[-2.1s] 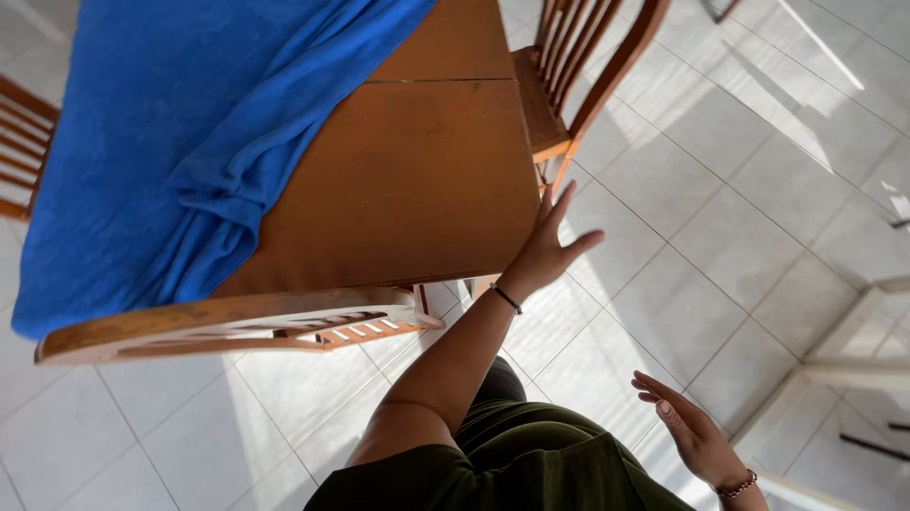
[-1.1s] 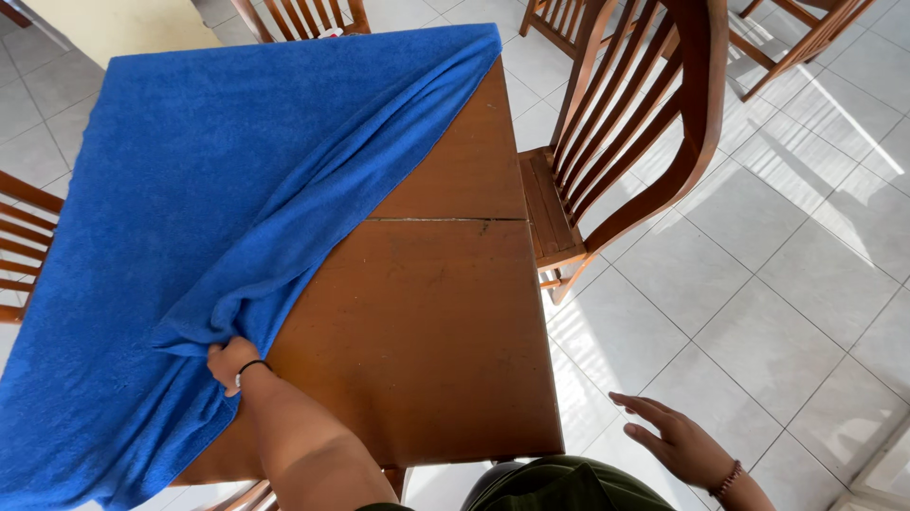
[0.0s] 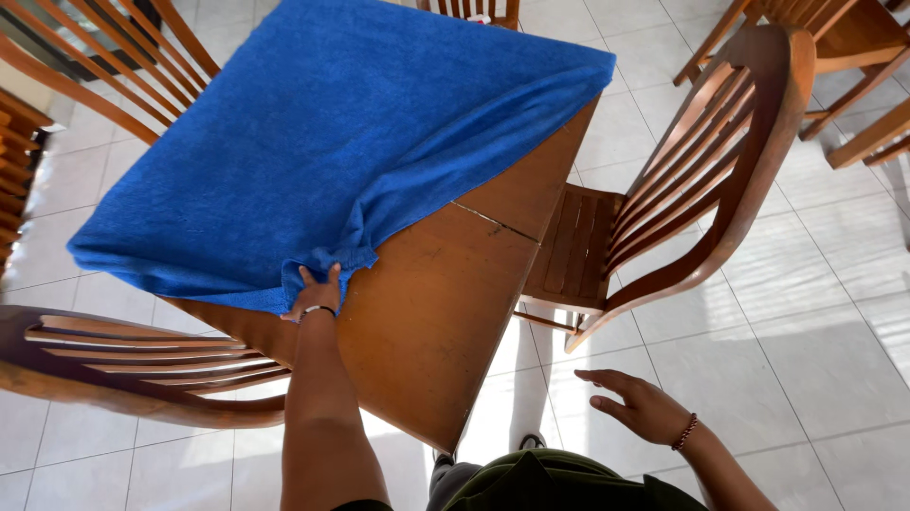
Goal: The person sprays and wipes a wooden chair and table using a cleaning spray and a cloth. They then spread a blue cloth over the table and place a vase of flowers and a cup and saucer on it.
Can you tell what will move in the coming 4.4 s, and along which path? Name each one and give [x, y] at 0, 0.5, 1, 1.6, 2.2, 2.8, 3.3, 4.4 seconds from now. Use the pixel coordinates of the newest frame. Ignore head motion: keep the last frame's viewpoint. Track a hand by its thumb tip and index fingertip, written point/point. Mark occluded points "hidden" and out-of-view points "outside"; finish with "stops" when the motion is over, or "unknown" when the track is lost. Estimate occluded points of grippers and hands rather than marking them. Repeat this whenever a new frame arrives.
blue tablecloth: [334, 149] [286, 222] [377, 285] [379, 316] [326, 238] [369, 199] [340, 189] [340, 189]
left hand: [337, 264]/[297, 267] [371, 278]/[361, 268] [431, 407]/[432, 394] [394, 427]/[408, 417] [427, 455]/[431, 442] [450, 413]/[413, 375] [549, 339]/[516, 293] [431, 306]/[399, 283]
right hand: [592, 400]/[579, 373] [575, 426]/[560, 403] [493, 367]/[468, 369] [471, 419]/[464, 423] [474, 427]/[467, 432] [456, 438]/[446, 395] [583, 389]/[577, 362] [515, 232]/[523, 208]

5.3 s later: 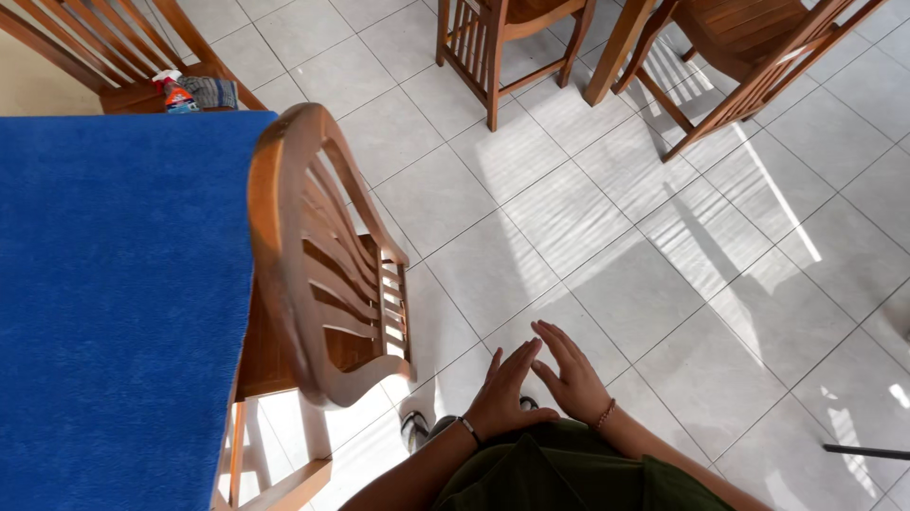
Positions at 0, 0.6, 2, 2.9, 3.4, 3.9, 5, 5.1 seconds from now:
left hand: [553, 412]/[528, 340] [580, 176]/[572, 110] outside outside outside outside outside outside
right hand: [528, 373]/[528, 332] [546, 201]/[565, 138] outside outside outside outside outside outside

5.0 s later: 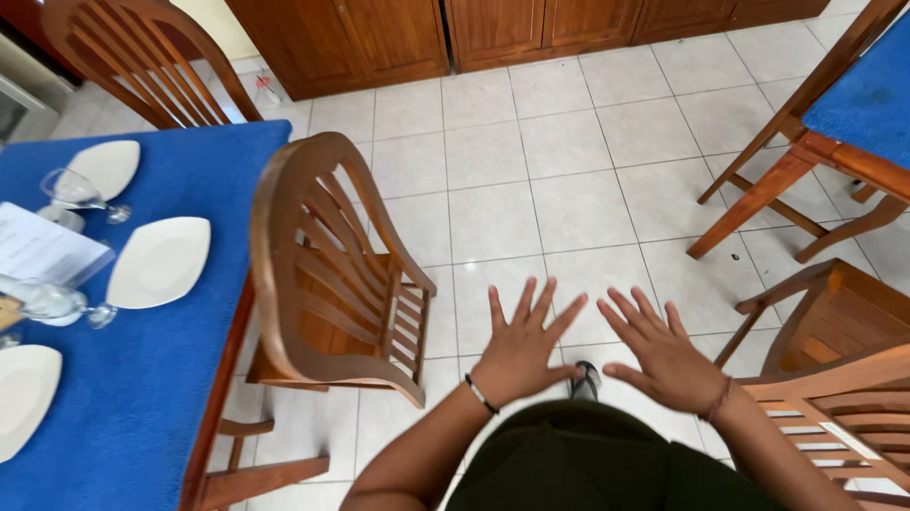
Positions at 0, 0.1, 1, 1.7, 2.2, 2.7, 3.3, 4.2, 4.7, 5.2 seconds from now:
left hand: [583, 378]/[585, 296] [593, 312]/[587, 235] [466, 6]/outside outside outside outside outside outside outside outside
right hand: [601, 366]/[595, 298] [612, 306]/[604, 246] [467, 4]/outside outside outside outside outside outside unknown

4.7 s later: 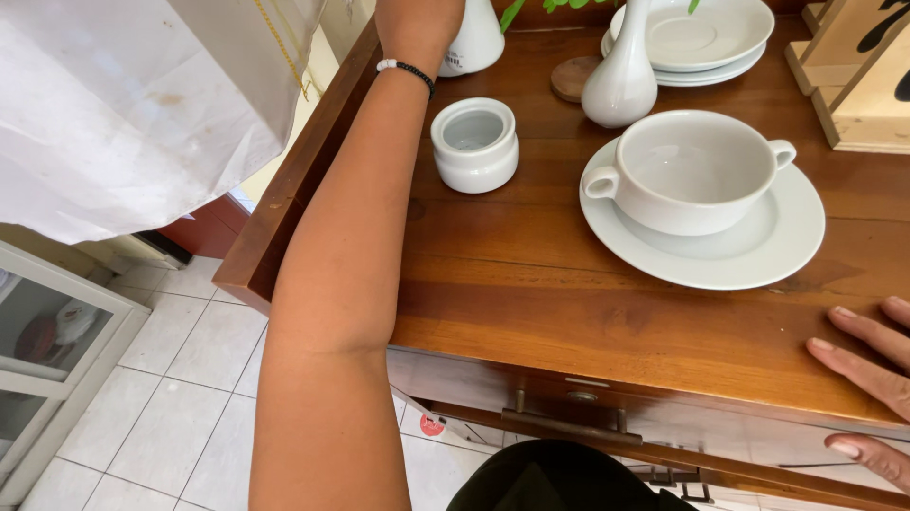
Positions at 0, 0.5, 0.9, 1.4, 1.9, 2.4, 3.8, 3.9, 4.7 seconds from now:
white vase of roses: [473, 28] [500, 90] [581, 212] outside outside outside hidden hidden hidden
left hand: outside outside/[445, 38] [620, 270]/[602, 224] outside outside outside unknown

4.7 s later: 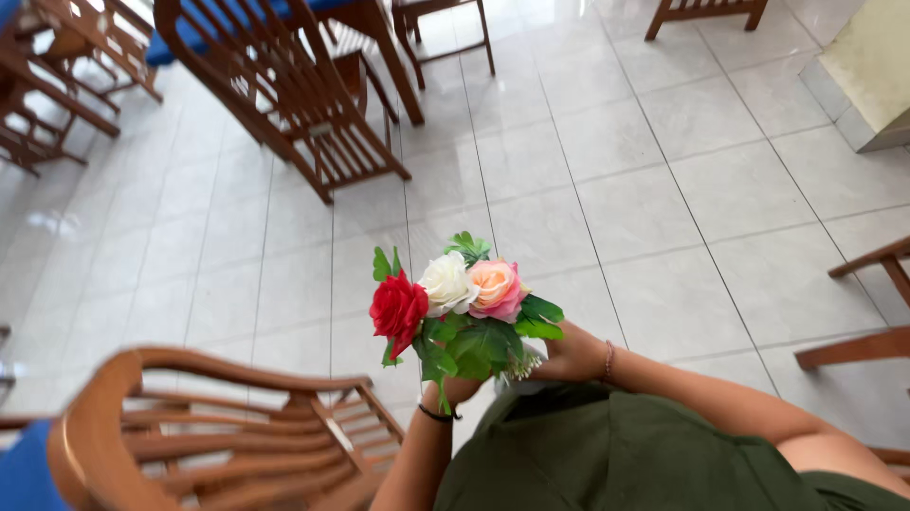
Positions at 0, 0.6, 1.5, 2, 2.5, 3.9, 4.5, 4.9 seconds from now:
white vase of roses: [462, 324] [534, 49] outside outside outside outside stops
left hand: [501, 355]/[495, 330] [547, 107]/[551, 101] outside outside outside outside outside outside
right hand: [518, 376]/[502, 336] [566, 99]/[564, 87] outside outside outside outside outside outside

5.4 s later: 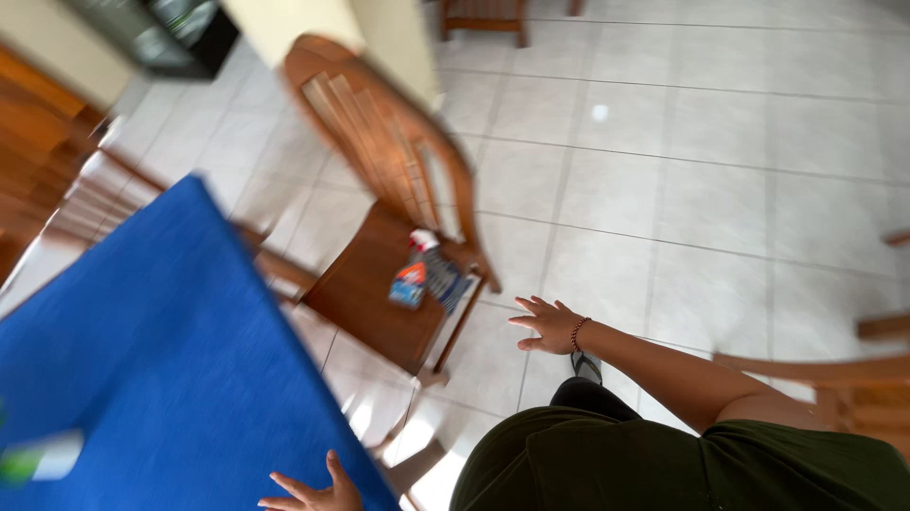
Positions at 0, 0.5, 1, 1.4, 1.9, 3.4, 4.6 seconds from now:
left hand: [331, 446]/[266, 472] [674, 240]/[657, 185] [736, 122]/[746, 68] [721, 59]/[741, 19] outside outside outside
right hand: [520, 349]/[511, 322] [714, 259]/[707, 224] [733, 117]/[762, 63] [715, 64]/[749, 14] outside outside outside

